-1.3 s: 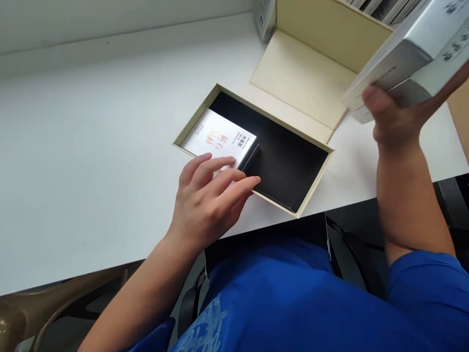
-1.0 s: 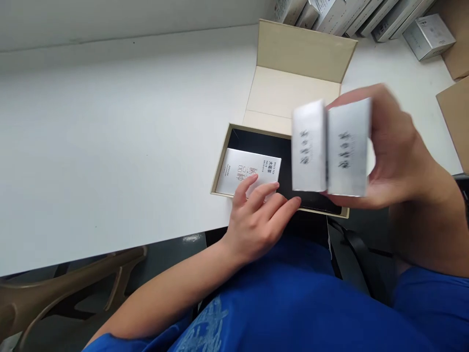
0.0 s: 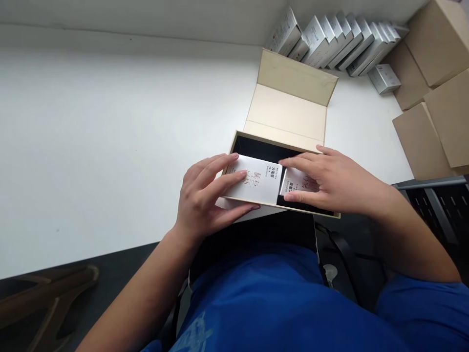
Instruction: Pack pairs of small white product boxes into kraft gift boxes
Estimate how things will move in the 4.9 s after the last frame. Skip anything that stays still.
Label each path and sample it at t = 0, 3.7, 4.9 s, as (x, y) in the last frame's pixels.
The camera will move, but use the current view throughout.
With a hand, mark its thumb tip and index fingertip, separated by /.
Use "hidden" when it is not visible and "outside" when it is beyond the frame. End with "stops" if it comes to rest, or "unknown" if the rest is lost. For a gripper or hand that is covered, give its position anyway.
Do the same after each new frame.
pair of small white product boxes: hidden (278, 37) (263, 39)
left hand: (252, 197)/(248, 175) (221, 163)/(201, 123) (270, 52)/(247, 21)
right hand: (282, 197)/(278, 168) (283, 59)/(316, 37) (296, 42)/(300, 55)

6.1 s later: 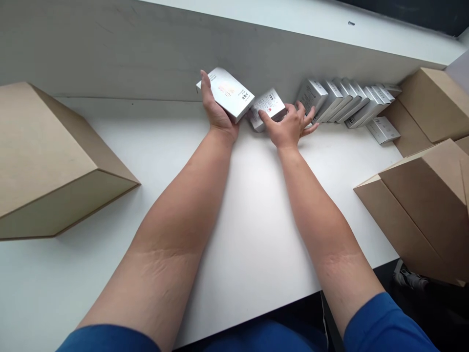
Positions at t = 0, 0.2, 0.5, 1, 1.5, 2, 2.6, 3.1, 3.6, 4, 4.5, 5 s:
pair of small white product boxes: (238, 100) (237, 98) (244, 91) (246, 98) (238, 98) (184, 138) (236, 177) (239, 176) (239, 176) (237, 169) (222, 154) (226, 155)
kraft gift box with hinged lid: hidden hidden hidden hidden hidden outside outside outside outside outside (271, 254) (261, 237)
left hand: (192, 66)/(227, 72) (193, 71)/(222, 74) (209, 61)/(249, 74) (207, 49)/(264, 90) (248, 101)/(262, 102) (202, 191)/(130, 119) (240, 197)/(241, 175) (238, 195)/(238, 175) (238, 200)/(237, 180) (243, 190)/(237, 172) (215, 175)/(207, 151) (225, 172)/(208, 150)
right hand: (263, 105)/(278, 107) (264, 109)/(265, 103) (253, 113)/(245, 107) (259, 120)/(261, 98) (227, 127)/(245, 92) (193, 166)/(187, 113) unknown

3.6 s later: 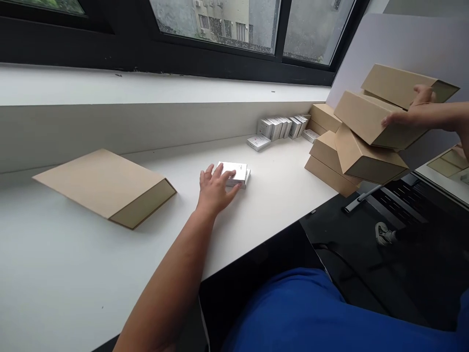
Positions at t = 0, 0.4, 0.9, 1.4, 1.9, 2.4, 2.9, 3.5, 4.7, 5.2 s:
pair of small white product boxes: (234, 175) (232, 170) (221, 165) (223, 166) (241, 164) (236, 167) (202, 179) (202, 179) (204, 179) (237, 162)
kraft gift box with hinged lid: (377, 121) (294, 181) (265, 210) (257, 205) (251, 207) (252, 208) (253, 204) (262, 194) (266, 180) (266, 180)
left hand: (238, 184)/(234, 175) (239, 178)/(233, 171) (221, 175)/(212, 165) (225, 174)/(212, 165) (240, 175)/(231, 167) (238, 179)/(230, 161) (218, 181)/(194, 167) (247, 222)/(239, 227) (210, 187)/(199, 173) (249, 182)/(227, 153)
right hand: (376, 118)/(416, 91) (323, 194)/(315, 126) (303, 208)/(273, 188) (288, 194)/(271, 176) (289, 193)/(277, 183) (289, 192)/(277, 184) (295, 194)/(285, 177) (295, 199)/(300, 190) (293, 161)/(285, 150) (294, 162)/(281, 164)

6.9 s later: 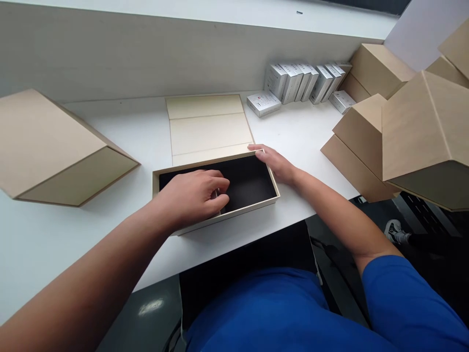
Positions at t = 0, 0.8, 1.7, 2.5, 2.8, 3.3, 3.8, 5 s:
pair of small white product boxes: (213, 198) (195, 204) (199, 206) (196, 202) (175, 213) stops
kraft gift box with hinged lid: (216, 181) (199, 181) stops
pair of small white product boxes: (265, 100) (264, 96) (275, 86) (260, 65) (176, 76) hidden (70, 184) (164, 200)
left hand: (225, 197)/(213, 203) (216, 188)/(206, 199) (213, 189)/(207, 196) (212, 182)/(210, 185) (198, 188)/(173, 128) (191, 171)/(147, 121) (203, 191)/(191, 160) (183, 171)/(193, 156)
right hand: (255, 149)/(247, 148) (258, 112)/(285, 86) (270, 92)/(292, 76) (252, 72)/(264, 54) (204, 63)/(187, 54) (153, 142)/(154, 80) (235, 183)/(198, 166) (240, 201)/(235, 180)

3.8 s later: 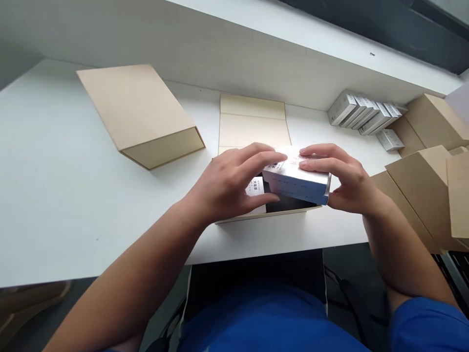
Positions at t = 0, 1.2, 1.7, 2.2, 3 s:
pair of small white product boxes: (297, 176) (283, 194) (286, 192) (295, 185) (283, 190)
left hand: (279, 192)/(283, 163) (271, 170)/(262, 155) (256, 170)/(273, 161) (262, 172)/(271, 167) (269, 172)/(266, 166)
right hand: (304, 192)/(296, 171) (299, 210)/(293, 187) (311, 207)/(286, 183) (316, 200)/(317, 179) (300, 205)/(271, 174)

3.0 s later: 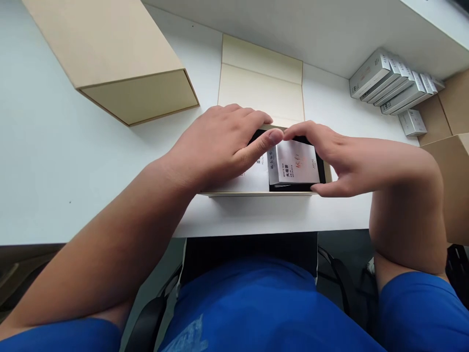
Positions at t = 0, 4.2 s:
kraft gift box with hinged lid: (264, 152) (159, 60)
left hand: (283, 136)/(274, 134) (252, 203)/(278, 168)
right hand: (310, 184)/(280, 144) (342, 102)/(372, 100)

